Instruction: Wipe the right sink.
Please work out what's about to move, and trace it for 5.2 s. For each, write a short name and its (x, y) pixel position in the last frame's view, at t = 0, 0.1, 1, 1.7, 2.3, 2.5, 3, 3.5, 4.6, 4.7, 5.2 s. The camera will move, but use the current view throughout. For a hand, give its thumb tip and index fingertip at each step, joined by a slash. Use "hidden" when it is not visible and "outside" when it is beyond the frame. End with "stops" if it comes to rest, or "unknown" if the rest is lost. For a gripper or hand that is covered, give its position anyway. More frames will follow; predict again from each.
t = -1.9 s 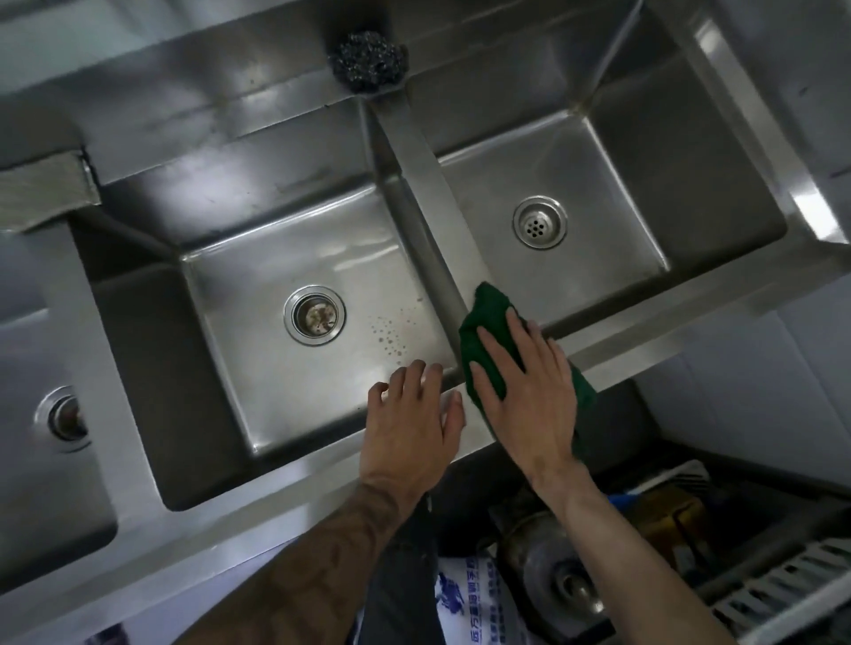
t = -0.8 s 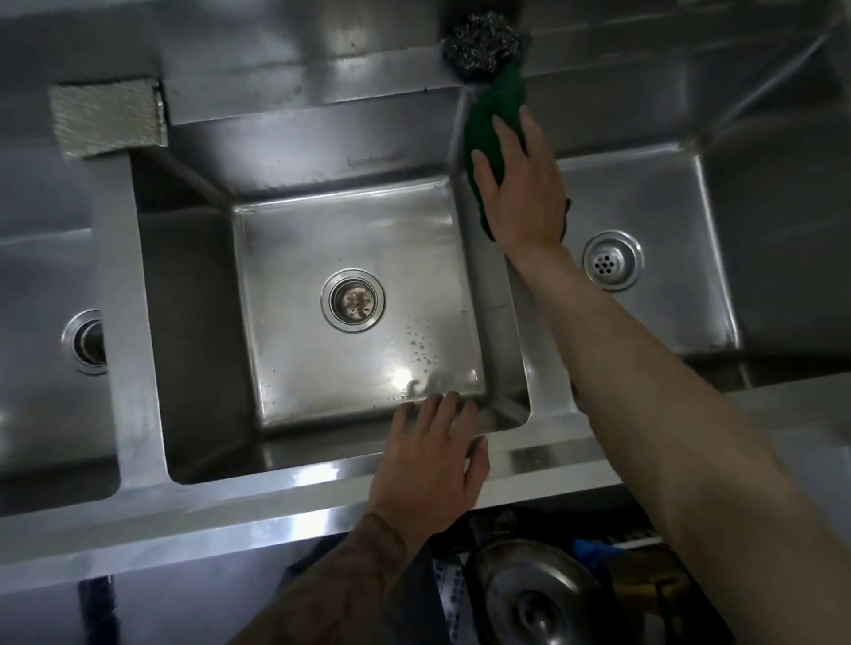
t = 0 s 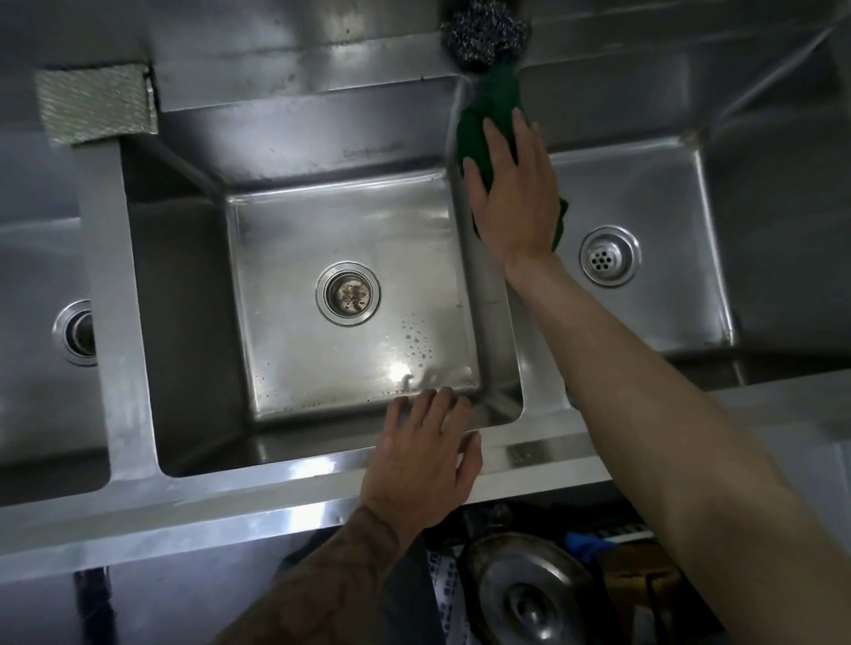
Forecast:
green cloth: (492, 133) (495, 167) (534, 421) (430, 449) (403, 463) (318, 477) (274, 483) (154, 505) (110, 361) (108, 295) (95, 203)
left hand: (469, 435)/(456, 404) (470, 435)/(456, 405) (461, 431)/(453, 406) (255, 467)/(252, 436) (231, 474)/(229, 445) (230, 474)/(231, 446) (221, 474)/(224, 441) (83, 484)/(77, 445) (64, 486)/(73, 455) stops
right hand: (473, 160)/(495, 123) (481, 196)/(499, 161) (516, 436)/(525, 400) (421, 466)/(446, 444) (397, 458)/(420, 426) (302, 476)/(328, 441) (254, 486)/(285, 447) (125, 513)/(166, 468) (82, 367)/(115, 323) (73, 289)/(107, 249) (61, 200)/(92, 162)

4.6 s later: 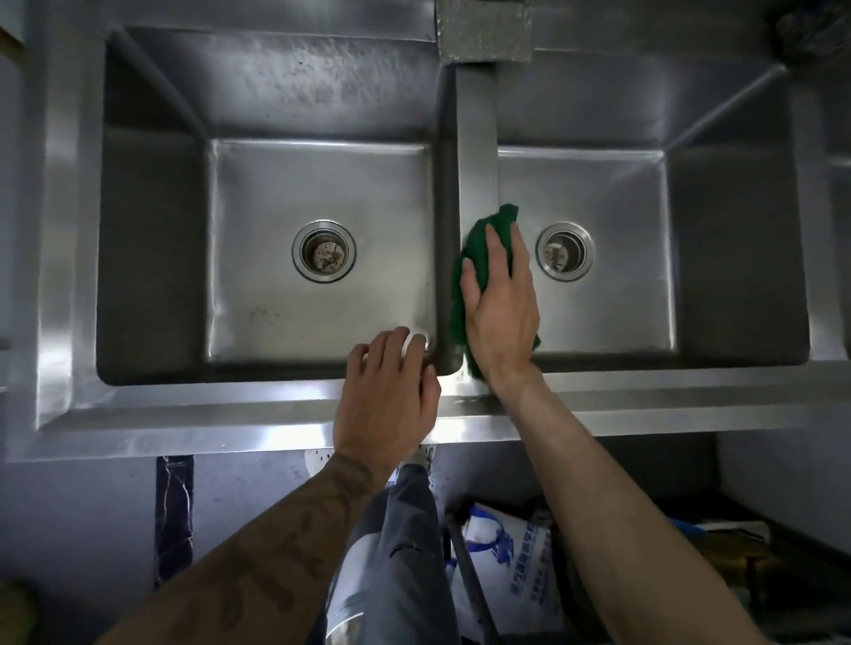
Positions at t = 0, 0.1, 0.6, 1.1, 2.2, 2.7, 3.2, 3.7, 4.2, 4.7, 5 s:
green cloth: (487, 259) (482, 202) (479, 118) (476, 134) (386, 385) (313, 398) (292, 398) (199, 403) (97, 407) (34, 352) (21, 280)
left hand: (422, 367)/(408, 345) (422, 369)/(409, 347) (421, 370)/(409, 346) (421, 371)/(411, 347) (311, 371)/(307, 355) (245, 368)/(240, 352) (235, 365)/(230, 348) (79, 389)/(61, 378) outside/(7, 383) outside/(2, 408) outside/(20, 413)
right hand: (470, 259)/(492, 227) (469, 189)/(489, 161) (464, 109)/(485, 82) (457, 133)/(483, 104) (359, 406)/(367, 360) (288, 423)/(292, 378) (261, 423)/(265, 375) (176, 428)/(179, 382) (76, 464)/(47, 410) (29, 389)/outside (5, 292)/(4, 264)

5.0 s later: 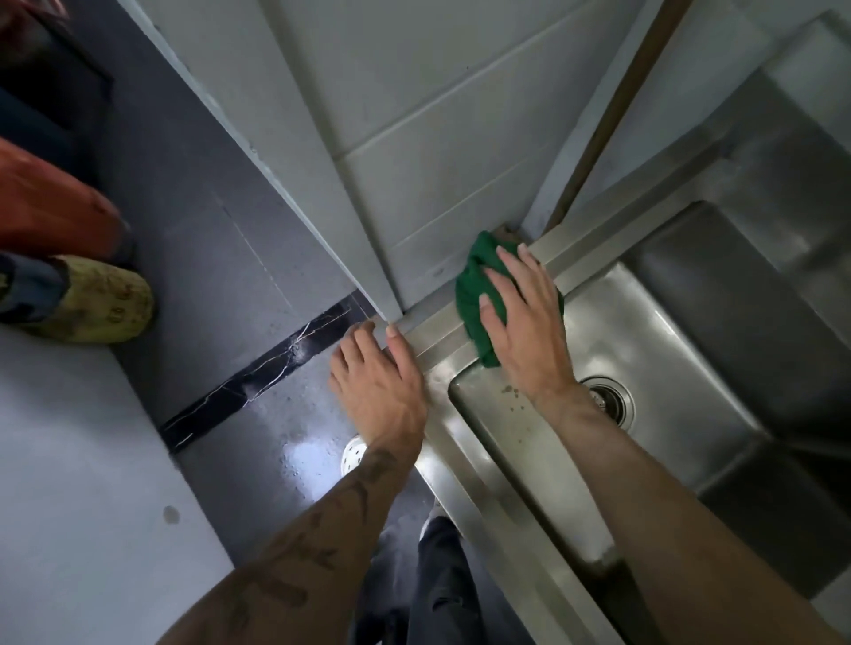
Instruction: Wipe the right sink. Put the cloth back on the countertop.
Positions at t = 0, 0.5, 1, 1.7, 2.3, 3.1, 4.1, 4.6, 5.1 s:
green cloth: (492, 290) (559, 242) (641, 182) (667, 167) (623, 191) (375, 394) hidden hidden hidden
left hand: (386, 331)/(378, 337) (399, 329)/(379, 335) (390, 347)/(373, 342) (394, 347)/(377, 342) (394, 353)/(372, 338) (359, 371)/(385, 345) unknown
right hand: (483, 294)/(490, 266) (547, 242)/(554, 216) (628, 172)/(635, 155) (671, 140)/(675, 128) (622, 174)/(627, 157) (380, 383)/(382, 358) unknown

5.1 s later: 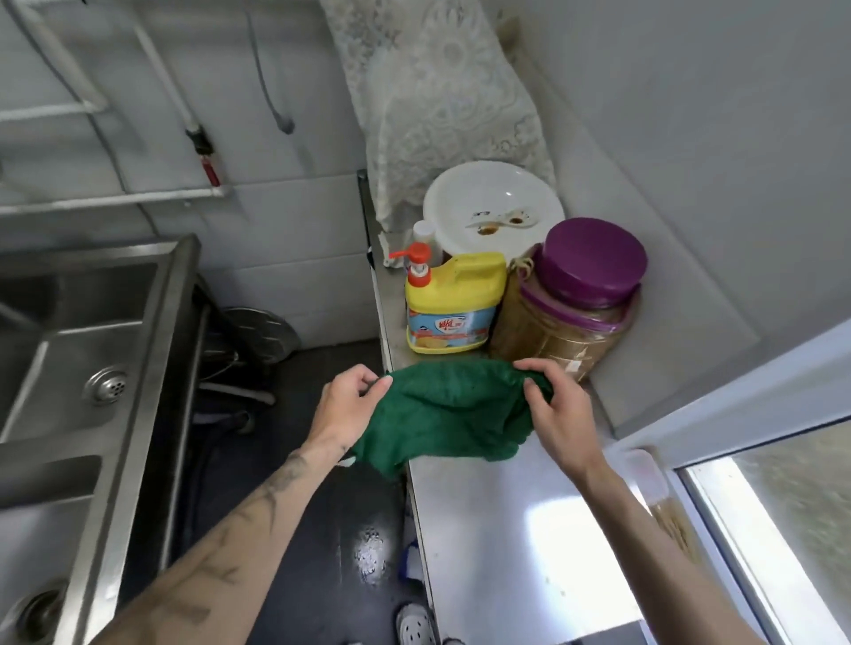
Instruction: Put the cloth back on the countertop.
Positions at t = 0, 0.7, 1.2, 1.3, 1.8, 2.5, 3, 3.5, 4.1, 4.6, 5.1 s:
green cloth: (448, 412) (474, 419) (464, 412) (470, 396) (469, 399) (468, 415) stops
left hand: (389, 377)/(379, 393) (455, 366)/(458, 354) (447, 357)/(446, 362) (438, 351)/(443, 353) (444, 410)/(451, 405) (445, 401)/(439, 386) (444, 410)/(431, 387) (164, 443)/(139, 411) outside outside outside
right hand: (529, 383)/(516, 368) (480, 368)/(483, 357) (490, 362)/(483, 345) (493, 348)/(486, 330) (500, 399)/(483, 377) (492, 406)/(495, 384) (469, 397)/(475, 382) (210, 416)/(225, 373) outside outside outside

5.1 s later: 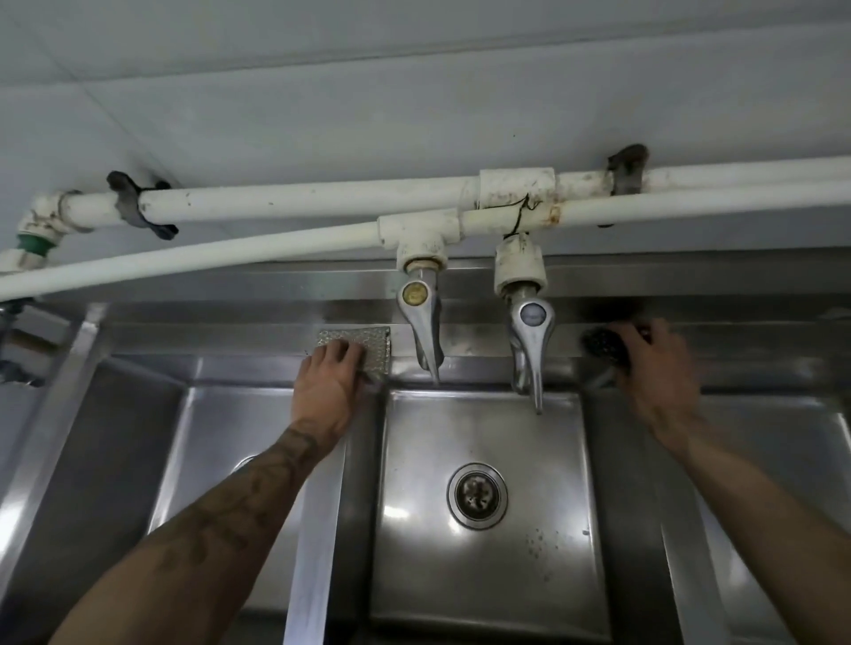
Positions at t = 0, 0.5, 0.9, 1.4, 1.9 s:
steel wool scrubber: (612, 346) (592, 431) outside hidden hidden
silver scouring sponge: (356, 351) (404, 385) outside hidden hidden
left hand: (361, 381)/(356, 357) (381, 409)/(388, 396) outside unknown
right hand: (621, 380)/(614, 338) (581, 464)/(594, 417) outside unknown

